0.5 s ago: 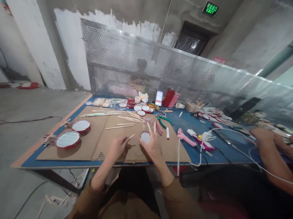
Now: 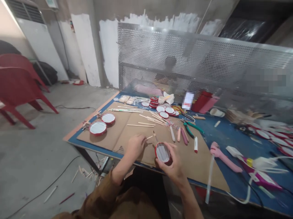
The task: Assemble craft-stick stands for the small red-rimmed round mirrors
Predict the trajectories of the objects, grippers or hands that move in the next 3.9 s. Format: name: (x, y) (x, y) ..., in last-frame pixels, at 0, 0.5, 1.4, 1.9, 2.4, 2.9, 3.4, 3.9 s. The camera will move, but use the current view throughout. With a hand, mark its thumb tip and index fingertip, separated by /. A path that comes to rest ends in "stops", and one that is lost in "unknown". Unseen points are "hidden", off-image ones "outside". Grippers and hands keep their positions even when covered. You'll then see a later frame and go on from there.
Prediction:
right hand: (159, 157)/(163, 143) (156, 160)/(159, 144) (156, 161)/(159, 146) stops

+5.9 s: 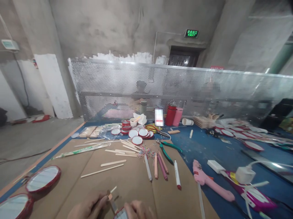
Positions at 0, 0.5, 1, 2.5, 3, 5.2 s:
red-rimmed round mirror with stick handle: hidden hidden hidden outside outside (2, 211)

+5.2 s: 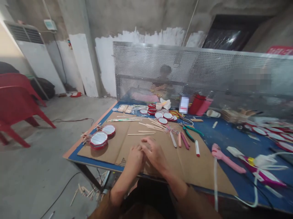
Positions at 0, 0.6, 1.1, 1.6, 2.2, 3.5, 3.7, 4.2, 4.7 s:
long wooden stick: (141, 134) (144, 134) (148, 138) (152, 143) (157, 149) (155, 146) (153, 144) (147, 141) (142, 132)
left hand: (145, 152)/(148, 150) (137, 136)/(137, 133) (139, 137)/(139, 139) (143, 142)/(144, 143) (148, 147)/(148, 147) (146, 146)/(145, 148) (145, 145)/(144, 147) (140, 143)/(141, 142) (144, 147)/(143, 146)
right hand: (142, 143)/(139, 142) (165, 164)/(164, 172) (168, 165)/(168, 176) (168, 165)/(169, 175) (178, 183)/(178, 185) (205, 168)/(206, 175) (212, 169)/(212, 175) (186, 163)/(186, 169) (175, 148)/(176, 153)

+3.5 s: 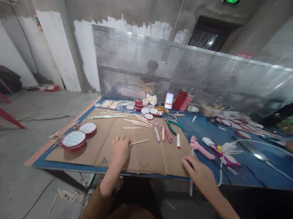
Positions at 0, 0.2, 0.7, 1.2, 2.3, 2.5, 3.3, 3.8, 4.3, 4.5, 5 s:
long wooden stick: (137, 142) (135, 141) (129, 139) (123, 130) stops
red-rimmed round mirror: (148, 116) (148, 116) (148, 116) (148, 116) (141, 122) (134, 142) (136, 148) (133, 152) stops
left hand: (129, 143)/(129, 145) (128, 142)/(127, 144) (124, 140)/(124, 139) (127, 144)/(126, 143) (132, 139)/(130, 139) (133, 140)/(131, 138) (133, 142)/(133, 145) (134, 143)/(133, 147) (132, 145)/(133, 140) (131, 145)/(133, 145) (132, 144)/(129, 147)
right hand: (183, 158)/(183, 164) (188, 159)/(188, 164) (166, 156)/(166, 161) (157, 143)/(158, 148) (145, 127)/(144, 129) (131, 152)/(132, 151) (164, 121)/(163, 123) (155, 119)/(156, 120) (130, 142)/(132, 144) (130, 145)/(132, 147) (131, 145)/(131, 146)

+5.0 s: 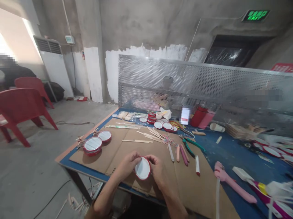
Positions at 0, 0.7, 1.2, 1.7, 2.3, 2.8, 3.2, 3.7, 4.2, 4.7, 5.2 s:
red-rimmed round mirror: (142, 168) (142, 170) (143, 177) (140, 173) (143, 181) (145, 171) (140, 176) (137, 179) (136, 179) (137, 175) (142, 172)
left hand: (143, 158)/(140, 160) (143, 159)/(140, 162) (144, 166)/(144, 168) (143, 162)/(140, 163) (147, 167)/(139, 164) (146, 167)/(144, 163) (146, 165)/(143, 161) (145, 170)/(140, 167) (145, 170)/(139, 168) (142, 164)/(137, 164) (150, 166)/(144, 166)
right hand: (142, 159)/(142, 161) (142, 160)/(143, 162) (148, 155)/(149, 159) (142, 158)/(143, 163) (141, 163)/(143, 162) (146, 158)/(148, 155) (151, 154)/(149, 153) (142, 161)/(142, 156) (141, 166)/(141, 159) (140, 161)/(142, 165) (151, 153)/(151, 154)

